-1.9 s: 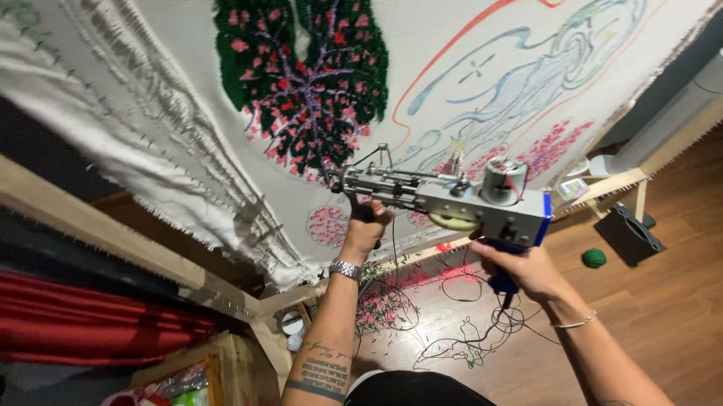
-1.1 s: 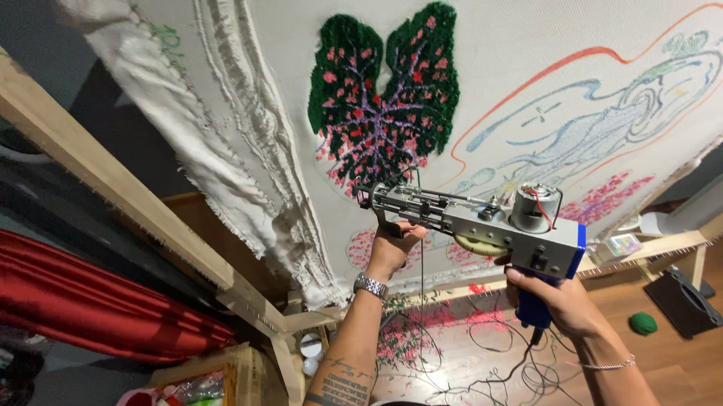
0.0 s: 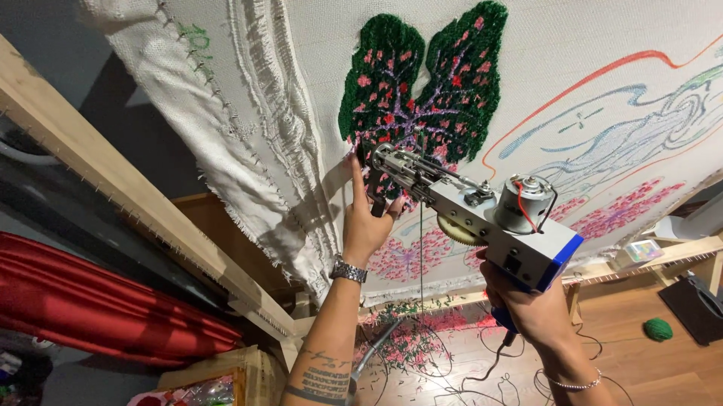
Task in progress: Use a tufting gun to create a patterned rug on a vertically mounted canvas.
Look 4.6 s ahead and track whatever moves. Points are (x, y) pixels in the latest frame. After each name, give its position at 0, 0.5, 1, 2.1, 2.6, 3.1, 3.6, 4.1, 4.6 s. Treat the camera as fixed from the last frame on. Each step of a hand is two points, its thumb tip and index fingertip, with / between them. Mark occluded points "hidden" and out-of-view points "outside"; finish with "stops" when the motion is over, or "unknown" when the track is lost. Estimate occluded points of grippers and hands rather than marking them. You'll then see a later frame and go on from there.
silver and blue tufting gun: (472, 219) (461, 220) (447, 211) (429, 208) (432, 206) (471, 206) (474, 216) (498, 218) (470, 218)
left hand: (401, 198)/(349, 156) (397, 197)/(346, 157) (382, 193)/(348, 160) (356, 183)/(344, 191) (359, 179)/(345, 187) (421, 204)/(417, 206) (420, 215)/(419, 207) (362, 145)/(352, 136) (380, 203)/(384, 200)
right hand: (486, 270)/(485, 257) (474, 275)/(471, 261) (455, 264)/(455, 250) (427, 272)/(425, 261) (436, 277)/(434, 263) (490, 279)/(484, 261) (498, 289)/(489, 269) (513, 290)/(510, 270) (495, 291)/(487, 269)

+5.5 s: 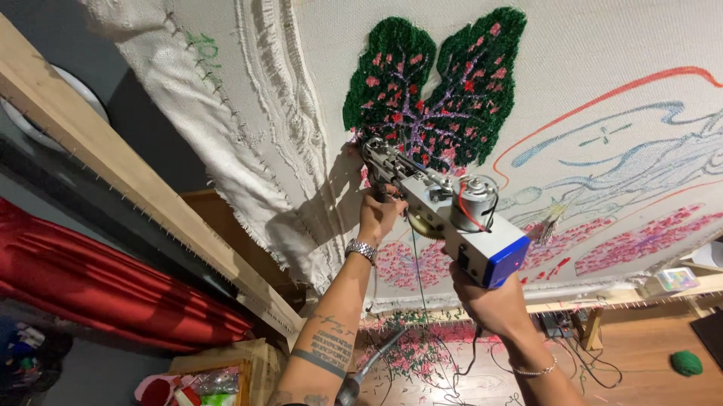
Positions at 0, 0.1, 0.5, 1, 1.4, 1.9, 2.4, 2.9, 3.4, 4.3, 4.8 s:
silver and blue tufting gun: (438, 209) (434, 210) (442, 212) (483, 216) (484, 225) (461, 211) (438, 210) (454, 204) (505, 219) (538, 232) (518, 229)
left hand: (403, 200)/(396, 195) (391, 198)/(391, 203) (374, 188)/(385, 189) (431, 213)/(432, 211) (433, 225)/(430, 226) (425, 214)/(419, 217) (403, 200)/(400, 202) (410, 193)/(411, 186) (443, 213)/(445, 211) (369, 144)/(359, 141) (375, 164)/(365, 161)
right hand: (452, 270)/(453, 253) (449, 270)/(449, 253) (452, 277)/(452, 259) (501, 286)/(498, 271) (513, 300)/(510, 285) (484, 283)/(476, 264) (457, 271)/(460, 249) (469, 272)/(473, 259) (527, 290)/(529, 279) (556, 300)/(552, 282) (538, 298)/(533, 278)

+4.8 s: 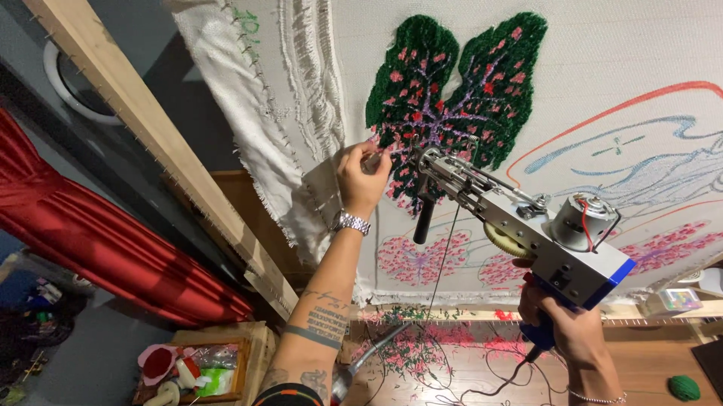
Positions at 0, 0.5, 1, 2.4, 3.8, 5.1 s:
silver and blue tufting gun: (520, 226) (509, 223) (477, 227) (442, 217) (470, 227) (444, 217)
left hand: (384, 155)/(374, 151) (383, 167)/(379, 178) (426, 219)/(426, 218) (399, 197)/(393, 196) (426, 228)/(420, 230) (403, 198)/(395, 204)
right hand: (535, 294)/(531, 275) (522, 293)/(518, 271) (488, 292)/(488, 277) (435, 275)/(436, 265) (487, 291)/(480, 277) (451, 274)/(451, 259)

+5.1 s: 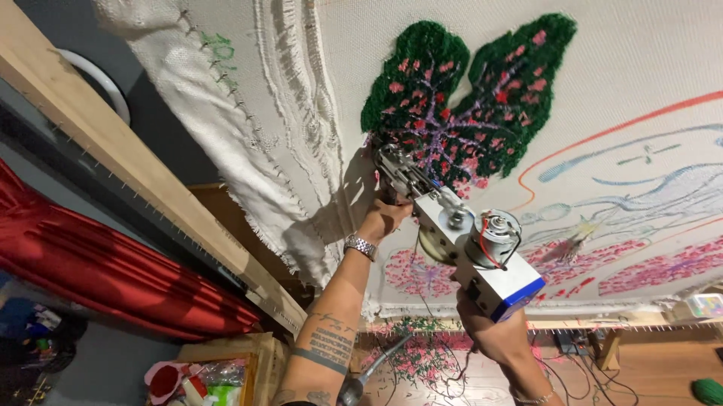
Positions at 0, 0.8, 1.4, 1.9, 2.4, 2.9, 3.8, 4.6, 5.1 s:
silver and blue tufting gun: (454, 231) (497, 237) (488, 250) (466, 227) (443, 229) (445, 229) (534, 244) (597, 282) (566, 283)
left hand: (411, 207)/(403, 214) (441, 225)/(441, 224) (436, 248)/(427, 249) (431, 226)/(422, 226) (401, 205)/(398, 207) (403, 198)/(397, 200) (456, 227)/(455, 225) (388, 161)/(380, 148) (372, 163)/(369, 158)
right hand: (462, 298)/(462, 281) (511, 311)/(513, 300) (515, 327)/(510, 309) (482, 302)/(481, 284) (455, 296)/(454, 277) (458, 294)/(463, 274) (546, 318)/(542, 302) (601, 362)/(588, 329) (577, 365)/(566, 332)

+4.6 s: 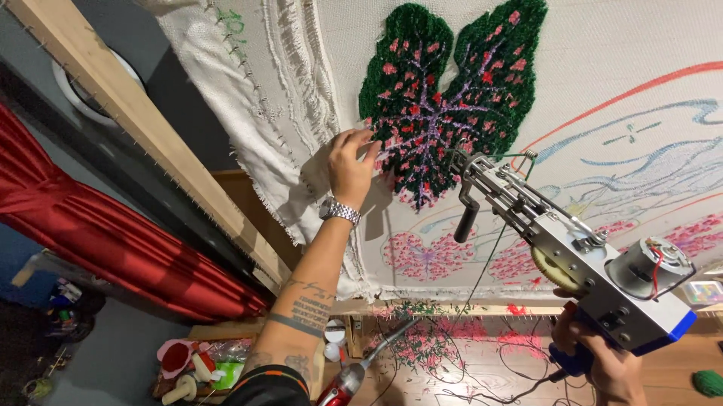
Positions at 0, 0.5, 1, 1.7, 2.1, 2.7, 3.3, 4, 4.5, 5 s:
silver and blue tufting gun: (574, 255) (543, 254) (500, 244) (482, 243) (478, 240) (446, 225) (438, 225) (434, 222) (437, 231) (437, 240)
left hand: (377, 145)/(370, 132) (362, 147)/(360, 143) (396, 192)/(389, 186) (437, 224)/(431, 226) (436, 226)/(430, 226) (411, 205)/(405, 202) (369, 193)/(350, 201) (372, 186)/(353, 195) (372, 187)/(351, 197) (373, 191)/(351, 203)
right hand: (576, 328)/(566, 299) (551, 329)/(543, 300) (515, 316)/(506, 291) (494, 311)/(487, 289) (489, 310)/(482, 286) (458, 284)/(464, 266) (423, 281)/(418, 270) (429, 282)/(427, 276) (424, 289)/(423, 281) (426, 299)/(427, 289)

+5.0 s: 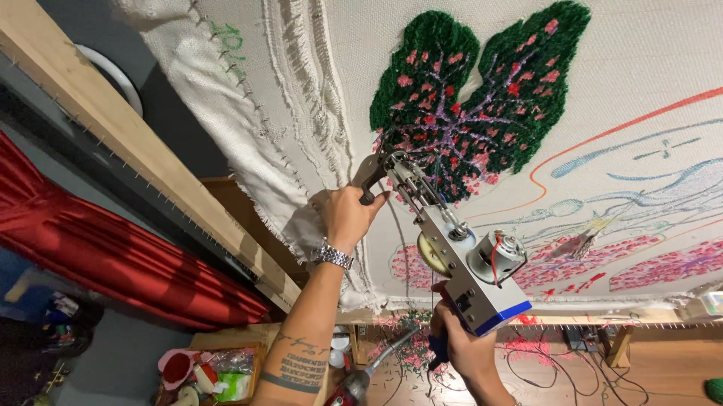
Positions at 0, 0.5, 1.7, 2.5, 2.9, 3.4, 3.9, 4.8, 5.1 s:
silver and blue tufting gun: (455, 248) (453, 235) (518, 259) (499, 260) (509, 259) (486, 236) (455, 233) (474, 234) (508, 247)
left hand: (387, 195)/(363, 207) (386, 190)/(370, 198) (452, 234)/(446, 234) (445, 240)/(437, 239) (446, 233)/(437, 229) (431, 216)/(425, 214) (410, 203)/(408, 202) (425, 209)/(418, 209) (445, 219)/(449, 220)
right hand: (444, 310)/(444, 299) (445, 301)/(443, 296) (522, 339)/(514, 317) (520, 339)/(512, 321) (520, 337)/(510, 309) (496, 312)/(494, 300) (456, 300)/(463, 282) (484, 303)/(482, 290) (522, 327)/(518, 307)

